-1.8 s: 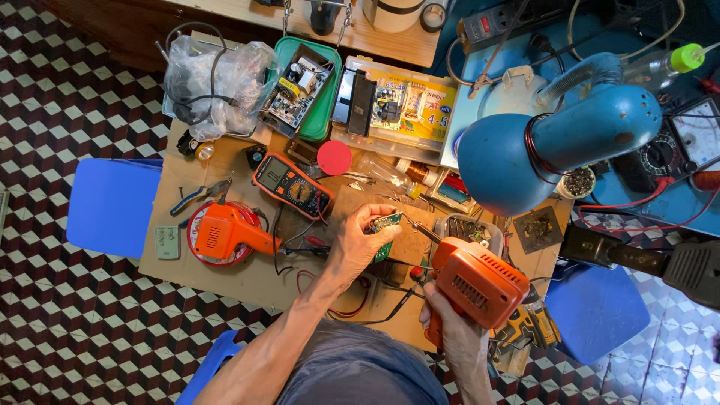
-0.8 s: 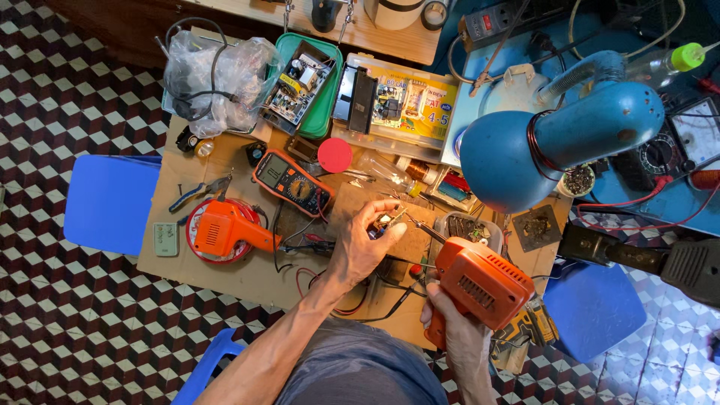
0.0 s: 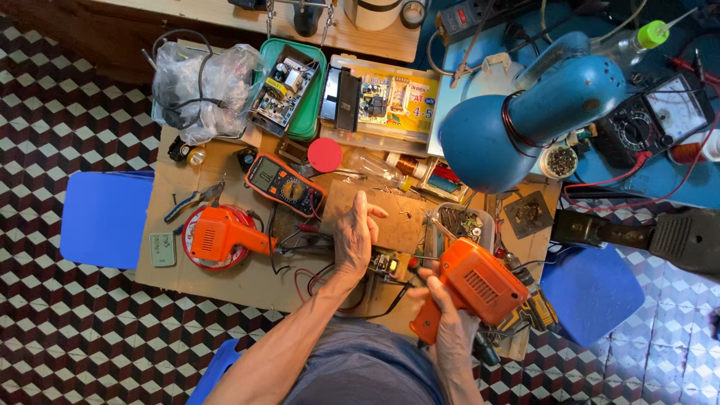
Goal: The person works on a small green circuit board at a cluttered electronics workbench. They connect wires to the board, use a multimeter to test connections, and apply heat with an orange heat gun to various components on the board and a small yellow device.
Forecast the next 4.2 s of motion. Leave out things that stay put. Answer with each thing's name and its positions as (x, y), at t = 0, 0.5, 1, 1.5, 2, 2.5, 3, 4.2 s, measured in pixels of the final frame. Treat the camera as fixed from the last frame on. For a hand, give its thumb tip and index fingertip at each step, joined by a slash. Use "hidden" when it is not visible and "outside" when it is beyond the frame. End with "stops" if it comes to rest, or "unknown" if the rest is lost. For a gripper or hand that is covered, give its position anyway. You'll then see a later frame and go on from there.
orange soldering gun: (477, 282) (511, 334) outside (486, 316) (461, 258) (470, 253) (461, 257) (448, 254)
small green and yellow circuit board: (388, 264) (388, 264) (405, 277) (384, 217) (383, 207) (401, 205) (367, 204) (368, 203)
left hand: (359, 196)/(384, 218) (381, 297)/(391, 280) (392, 290)/(399, 275) (375, 231)/(383, 201) (388, 201)/(387, 190) (401, 196)/(401, 191) (373, 193)/(368, 182) (362, 188)/(356, 174)
right hand: (434, 281)/(439, 265) (467, 318)/(477, 301) (473, 381)/(485, 364) (439, 316)/(445, 301) (424, 264)/(426, 262) (433, 257)/(432, 254) (419, 266)/(420, 248) (404, 264)/(405, 246)

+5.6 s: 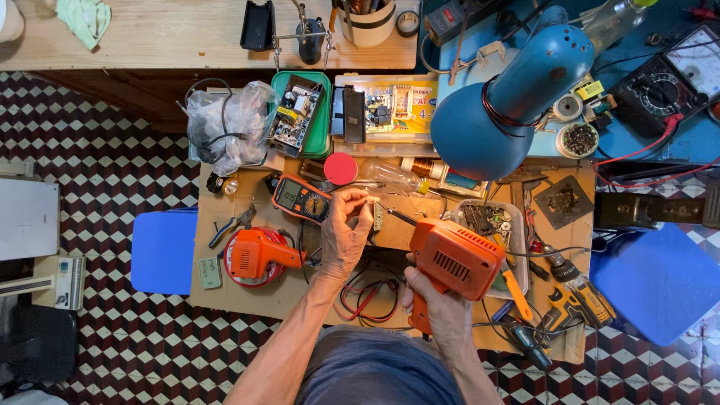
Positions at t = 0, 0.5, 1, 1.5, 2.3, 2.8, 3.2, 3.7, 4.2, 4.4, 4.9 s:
orange soldering gun: (454, 260) (456, 261) (464, 263) (466, 237) (478, 238) (487, 237) (508, 278) (501, 277) (500, 278) (496, 278) (494, 277)
small green and yellow circuit board: (372, 219) (375, 220) (378, 223) (397, 221) (412, 224) (410, 228) (403, 223) stops
left hand: (368, 206)/(362, 195) (372, 207)/(365, 199) (376, 206)/(368, 196) (404, 212)/(394, 200) (416, 218)/(407, 206) (415, 246)/(413, 212) (411, 235)/(407, 216) stops
right hand: (410, 273)/(411, 258) (410, 273)/(412, 257) (417, 276)/(419, 258) (419, 237)/(431, 230) (432, 233)/(439, 227) (442, 235)/(451, 229) (458, 277)/(466, 272) (451, 279)/(457, 275) stops

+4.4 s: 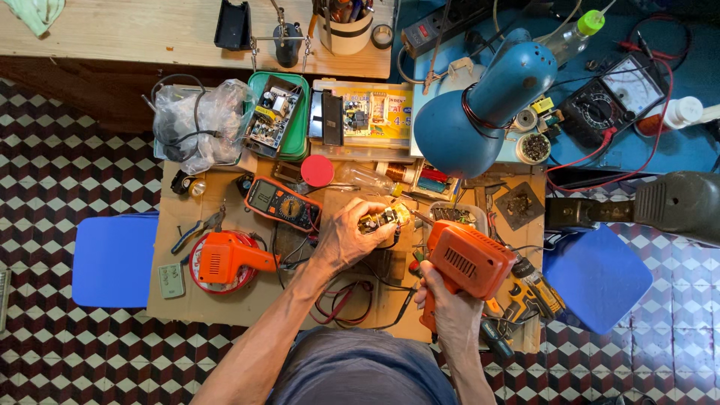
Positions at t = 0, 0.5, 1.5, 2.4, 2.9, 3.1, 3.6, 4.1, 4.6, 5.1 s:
orange soldering gun: (467, 261) (465, 260) (465, 258) (464, 258) (491, 261) (492, 263) (490, 267) (490, 267) (489, 266) (485, 249)
small green and yellow circuit board: (382, 218) (383, 219) (381, 220) (384, 220) (381, 217) (380, 217) (384, 225) (387, 226) (389, 227) (407, 237)
left hand: (391, 228)/(382, 210) (392, 228)/(382, 210) (391, 230)/(380, 211) (394, 230)/(381, 210) (382, 222)/(379, 217) (381, 219)/(379, 215) (391, 237)/(383, 212) (394, 240)/(383, 210) (394, 241)/(384, 208) (409, 254)/(402, 219)
right hand: (427, 266)/(432, 260) (426, 264)/(432, 257) (425, 263)/(431, 259) (423, 262)/(429, 257) (449, 258)/(453, 253) (449, 260)/(454, 255) (447, 264)/(451, 258) (447, 265)/(454, 256) (447, 265)/(452, 257) (442, 246)/(445, 236)

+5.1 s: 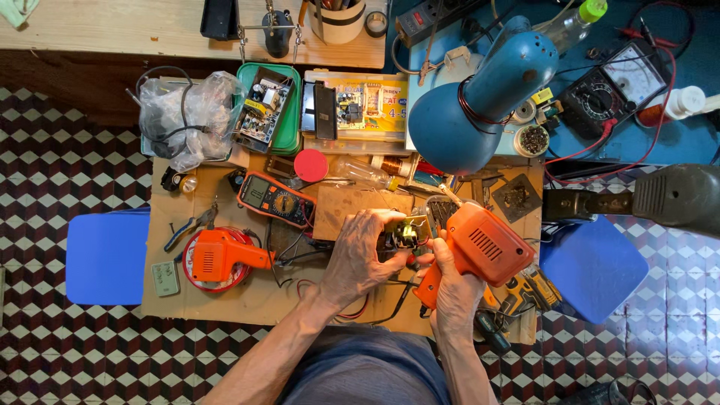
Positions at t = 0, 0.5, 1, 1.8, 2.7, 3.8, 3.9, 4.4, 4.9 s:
small green and yellow circuit board: (404, 235) (402, 245) (414, 245) (430, 269) (425, 285) (422, 287) (421, 286) (422, 290) (415, 289)
left hand: (406, 252)/(398, 217) (412, 258)/(400, 224) (410, 248)/(409, 238) (418, 252)/(417, 236) (418, 257)/(418, 247) (410, 251)/(412, 250) (411, 251)/(413, 251) (411, 253)/(418, 258) (409, 253)/(418, 254)
right hand: (440, 243)/(443, 231) (435, 243)/(442, 233) (435, 246)/(442, 230) (462, 253)/(466, 234) (451, 262)/(451, 239) (452, 266)/(447, 247) (452, 267)/(447, 247) (450, 271)/(439, 256) (445, 271)/(439, 257)

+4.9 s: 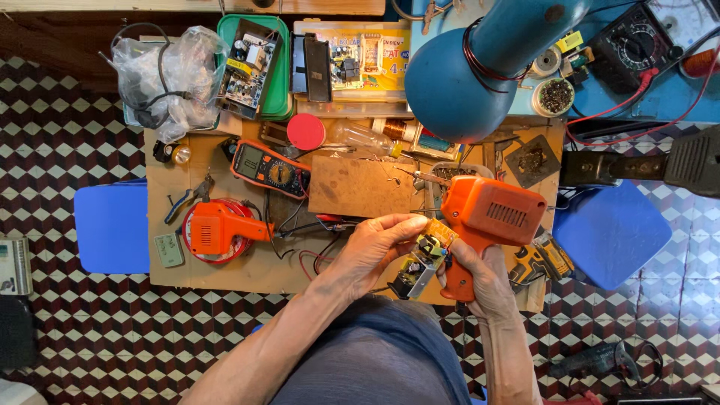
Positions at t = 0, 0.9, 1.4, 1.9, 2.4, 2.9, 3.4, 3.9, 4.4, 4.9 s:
orange soldering gun: (489, 214) (496, 218) (486, 219) (479, 213) (472, 209) (490, 232) (531, 226) (649, 145) (639, 150) (656, 136)
small green and yellow circuit board: (422, 261) (411, 249) (405, 252) (405, 238) (394, 217) (369, 205) (372, 198) (366, 189) stops
left hand: (416, 222)/(427, 222) (406, 218)/(421, 211) (402, 221)/(413, 216) (401, 219)/(405, 209) (402, 229)/(402, 194) (377, 198)/(386, 189) (379, 190)/(384, 186) (379, 180)/(381, 179) (380, 173)/(386, 170) (384, 173)/(392, 170)
right hand: (456, 242)/(450, 225) (446, 243)/(446, 224) (436, 245)/(443, 227) (431, 234)/(446, 216) (429, 225)/(434, 203) (440, 245)/(449, 233) (477, 233)/(484, 220) (590, 143)/(586, 149) (585, 144)/(582, 153) (598, 136)/(597, 138)

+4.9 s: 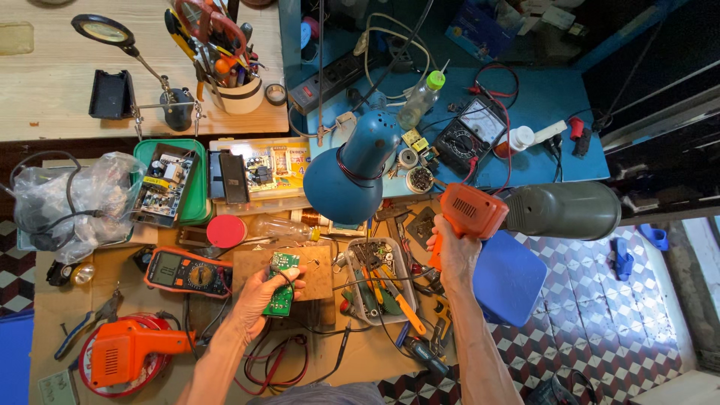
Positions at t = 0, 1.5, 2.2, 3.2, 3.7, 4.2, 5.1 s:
orange soldering gun: (471, 213) (366, 301) (367, 300) (364, 297) (364, 291) stops
left hand: (293, 271)/(300, 267) (294, 283)/(297, 277) (294, 282)/(298, 280) (294, 285)/(296, 278) (292, 284)/(287, 272) stops
right hand: (439, 217)/(441, 218) (337, 321)/(342, 312) (337, 318)/(341, 311) (337, 319)/(338, 312) (339, 315)/(338, 312) stops

